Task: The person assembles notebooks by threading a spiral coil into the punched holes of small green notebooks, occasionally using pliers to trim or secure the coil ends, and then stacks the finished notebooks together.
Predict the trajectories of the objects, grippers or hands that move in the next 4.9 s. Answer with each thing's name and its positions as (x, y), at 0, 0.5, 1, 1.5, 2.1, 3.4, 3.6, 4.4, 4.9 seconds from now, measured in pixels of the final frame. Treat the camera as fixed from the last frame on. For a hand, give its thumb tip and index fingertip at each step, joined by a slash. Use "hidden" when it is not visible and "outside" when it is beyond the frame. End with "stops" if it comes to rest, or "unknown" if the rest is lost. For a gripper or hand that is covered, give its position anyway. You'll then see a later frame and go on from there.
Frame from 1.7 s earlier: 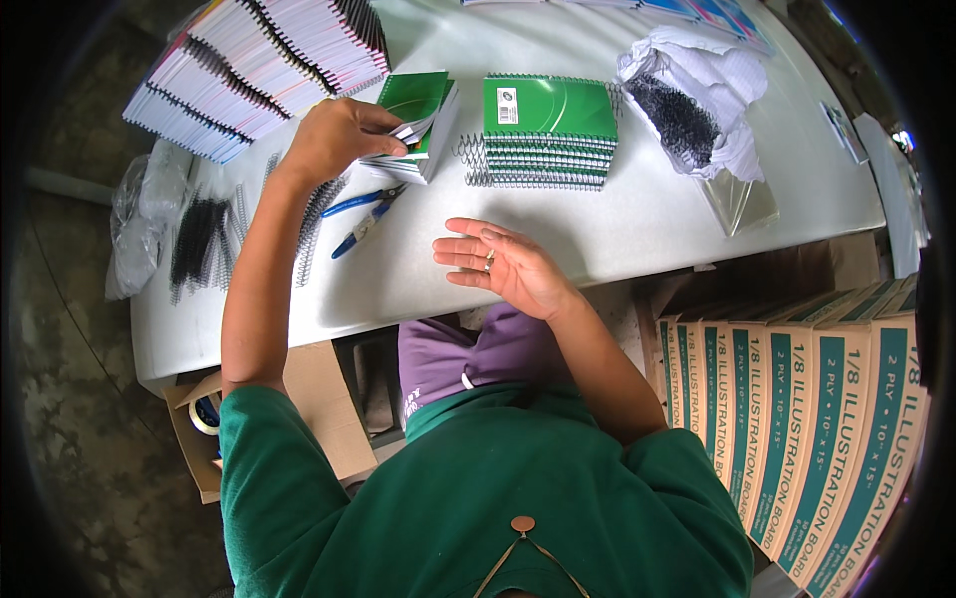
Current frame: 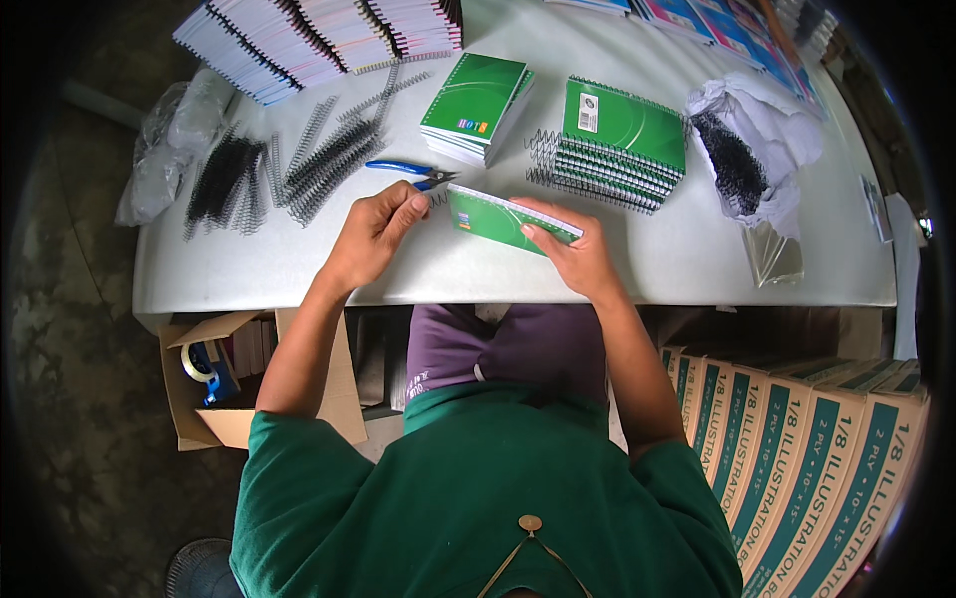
small green notebook: (508, 221) (507, 225) (490, 249) (482, 264) (486, 255) (481, 281) (488, 275) (504, 251) (629, 183)
black spiral coil: (415, 205) (392, 219) (402, 198) (400, 216) (387, 219) (397, 232) (424, 223) (455, 225) (644, 149)
left hand: (423, 198)/(422, 212) (436, 189)/(432, 198) (477, 276)/(452, 193) (462, 282)/(436, 206) (421, 229)/(414, 227) (487, 330)/(467, 260) (497, 340)/(477, 255) (521, 273)/(528, 249) (575, 174)/(526, 58)
right hand: (526, 229)/(515, 201) (523, 234)/(511, 211) (513, 260)/(504, 230) (504, 275)/(493, 249) (504, 265)/(492, 238) (487, 286)/(476, 248) (479, 292)/(474, 246) (496, 256)/(516, 201) (672, 212)/(700, 175)

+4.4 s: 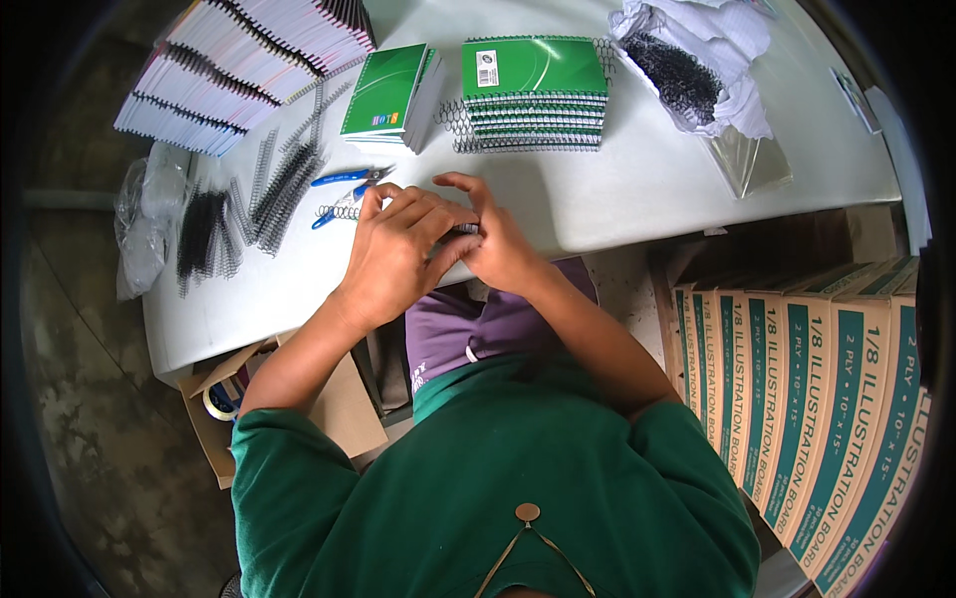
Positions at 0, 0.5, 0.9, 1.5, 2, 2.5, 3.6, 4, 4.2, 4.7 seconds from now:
small green notebook: (448, 229) (519, 123) (536, 42) (530, 61) stops
small green notebook: (385, 91) (385, 91) (385, 91) (385, 91) (401, 197) (462, 212) (466, 195) (462, 202) (464, 204) (443, 256)
black spiral coil: (391, 218) (533, 83) (530, 19) (533, 30) stops
black spiral coil: hidden hidden hidden hidden hidden hidden (361, 206) (346, 195) (350, 202) (325, 233)
left hand: (464, 246)/(463, 221) (449, 134)/(364, 48) (523, 63)/(527, 34) (410, 84)/(409, 91) (348, 235)/(364, 203) (381, 217)/(385, 187) (365, 191)/(370, 229) (359, 180)/(366, 196) (386, 210)/(383, 186) (413, 249)/(313, 196)
right hand: (443, 236)/(444, 178) (580, 136)/(603, 87) (631, 74)/(629, 53) (583, 105)/(615, 81) (508, 174)/(447, 208) (471, 225)/(460, 200) (480, 203)/(463, 180) (480, 211)/(461, 190) (480, 214)/(461, 190) (460, 256)/(440, 232)

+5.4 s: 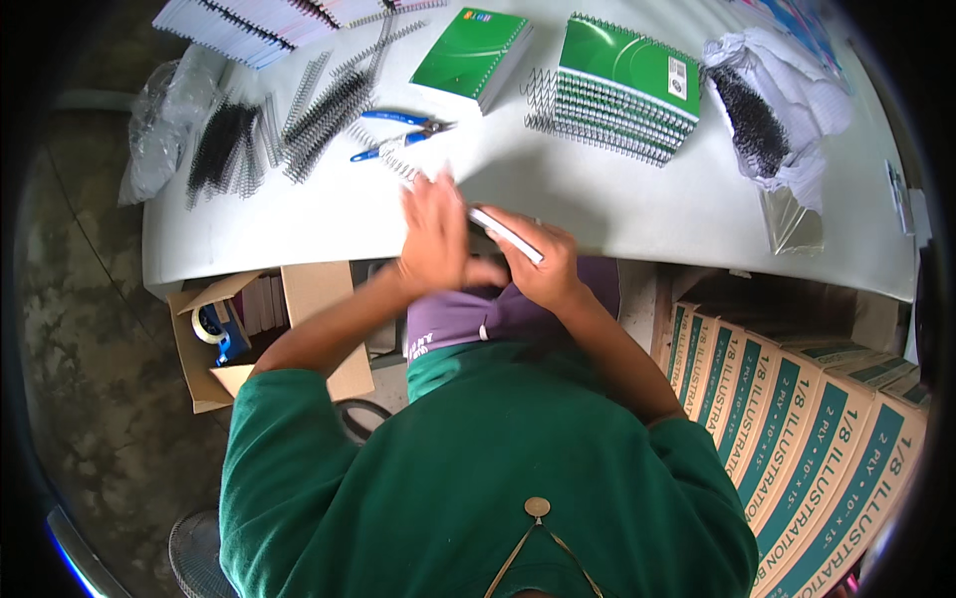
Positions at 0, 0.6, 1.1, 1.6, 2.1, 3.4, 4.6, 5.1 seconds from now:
small green notebook: (496, 232) (508, 208) (508, 205) (506, 207) (501, 221) (510, 220) (636, 86) (635, 63)
black spiral coil: (406, 172) (413, 154) (408, 158) (409, 166) (416, 175) (449, 184) (644, 83) (623, 91)
left hand: (491, 279)/(439, 188) (461, 191)/(470, 156) (459, 188)/(472, 159) (458, 193)/(469, 171) (486, 304)/(478, 225) (535, 275)/(504, 163) (570, 65)/(580, 27) (555, 42)/(540, 28)
right hand: (496, 236)/(483, 209) (513, 220)/(504, 189) (507, 219)/(499, 187) (508, 216)/(499, 186) (499, 224)/(483, 192) (485, 226)/(506, 155) (690, 131)/(697, 99) (692, 106)/(711, 80)

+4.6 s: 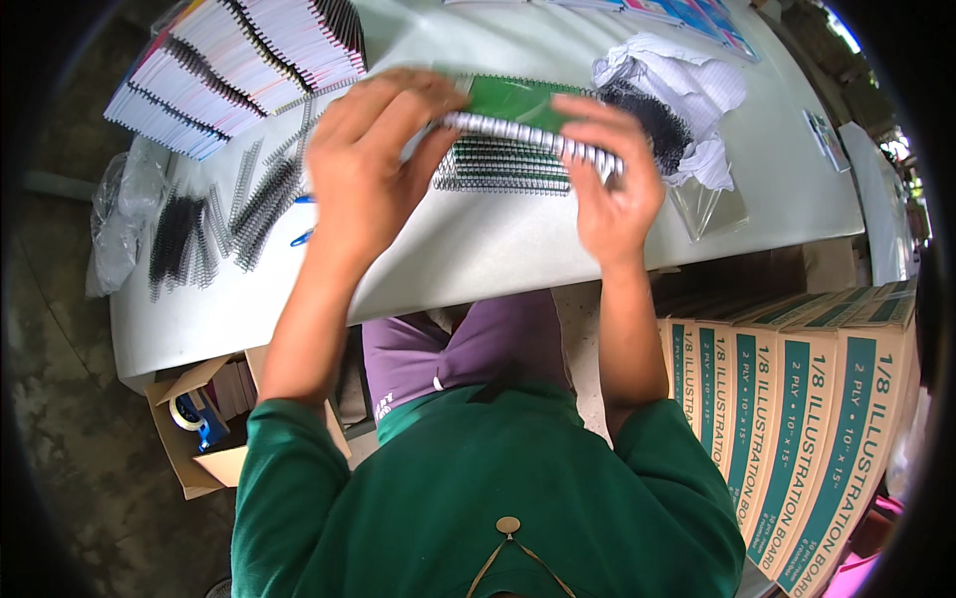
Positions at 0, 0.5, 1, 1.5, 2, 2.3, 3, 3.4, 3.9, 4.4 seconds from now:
small green notebook: (508, 138) (519, 108) stops
small green notebook: (376, 130) (376, 130) (367, 160) (434, 225) (433, 244) (434, 235) (436, 241) (427, 274) (423, 287) (414, 309)
black spiral coil: hidden hidden hidden hidden (253, 206) (344, 258) (336, 247) (331, 244) (351, 258) (333, 286)
left hand: (451, 133)/(451, 98) (446, 108)/(433, 97) (340, 218)/(344, 178) (348, 241)/(346, 210) (261, 196)/(259, 187) (348, 237)/(352, 259) (365, 251)/(367, 214) (408, 304)/(342, 245) (431, 339)/(374, 266) (440, 318)/(358, 247)
right hand: (568, 160)/(565, 131) (578, 134)/(595, 102) (444, 280)/(446, 222) (449, 240)/(447, 221) (450, 250)/(435, 226) (451, 243)/(438, 221) (446, 248)/(434, 226) (438, 282)/(424, 256) (437, 299)/(415, 274) (421, 304)/(397, 278)

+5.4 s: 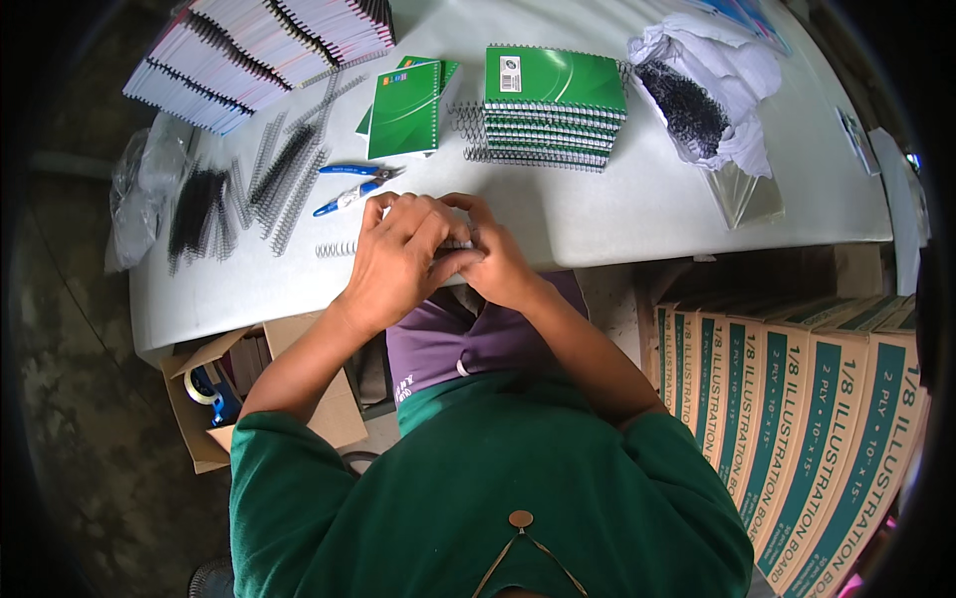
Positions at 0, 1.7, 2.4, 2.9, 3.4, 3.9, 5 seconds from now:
small green notebook: (453, 245) (551, 72) stops
small green notebook: (405, 111) (405, 111) (457, 199) (467, 206) (467, 201) (459, 211) (462, 274)
black spiral coil: (391, 247) (558, 44) stops
black spiral coil: hidden hidden hidden (277, 180) (369, 197) (362, 189) (369, 239)
left hand: (458, 258)/(460, 233) (479, 57)/(470, 66) (414, 241)/(400, 208) (295, 173)/(293, 165) (385, 187)/(387, 220) (397, 207)/(395, 178) (459, 326)/(396, 248)
right hand: (441, 249)/(445, 200) (609, 91)/(614, 87) (472, 218)/(472, 188) (486, 213)/(471, 184) (485, 212)/(469, 186) (477, 223)/(465, 200) (464, 280)/(441, 252)

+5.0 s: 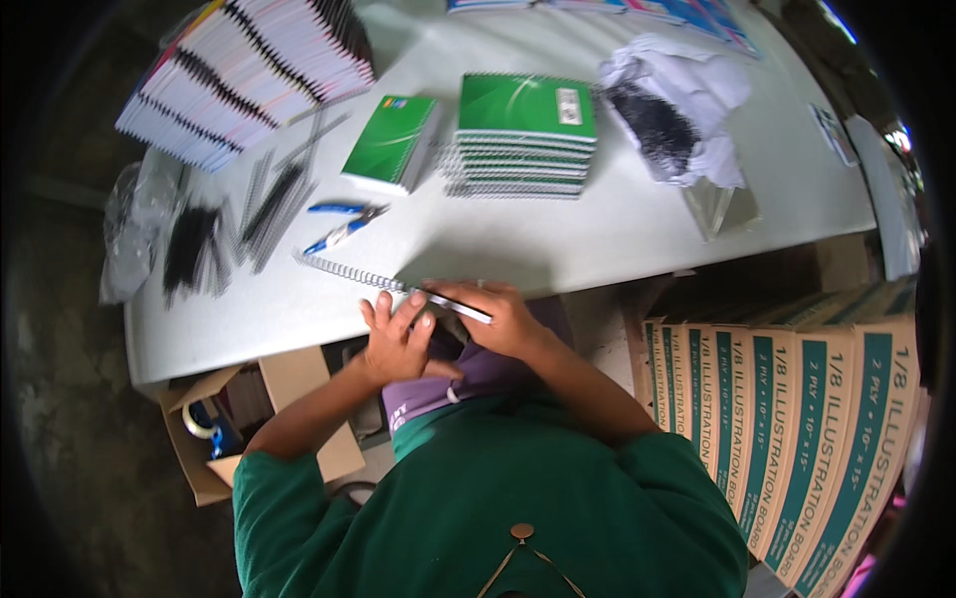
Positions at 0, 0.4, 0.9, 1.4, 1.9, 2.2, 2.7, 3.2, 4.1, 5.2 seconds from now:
small green notebook: (448, 305) (433, 303) (428, 284) (428, 302) (440, 274) (441, 280) (438, 262) (436, 261) (523, 102) (523, 102)
small green notebook: (388, 139) (388, 139) (388, 139) (388, 139) (388, 139) (388, 139) (388, 139) (388, 139) (388, 139) (457, 242)
black spiral coil: (358, 275) (366, 275) (393, 266) (384, 278) (395, 251) (383, 251) (388, 248) (393, 260) (513, 132) (513, 132)
left hand: (448, 355)/(384, 283) (466, 331)/(404, 256) (489, 354)/(434, 272) (430, 191)/(380, 137) (469, 343)/(419, 252) (480, 327)/(431, 237) (441, 264)/(446, 244) (445, 274)/(453, 246) (445, 110)/(445, 114) (283, 195)/(273, 196)
right hand: (450, 311)/(426, 286) (444, 310)/(419, 281) (441, 304)/(423, 272) (431, 295)/(420, 277) (428, 293)/(411, 255) (431, 286)/(417, 259) (428, 270)/(423, 256) (433, 274)/(429, 264) (580, 136)/(586, 114) (471, 250)/(456, 226)

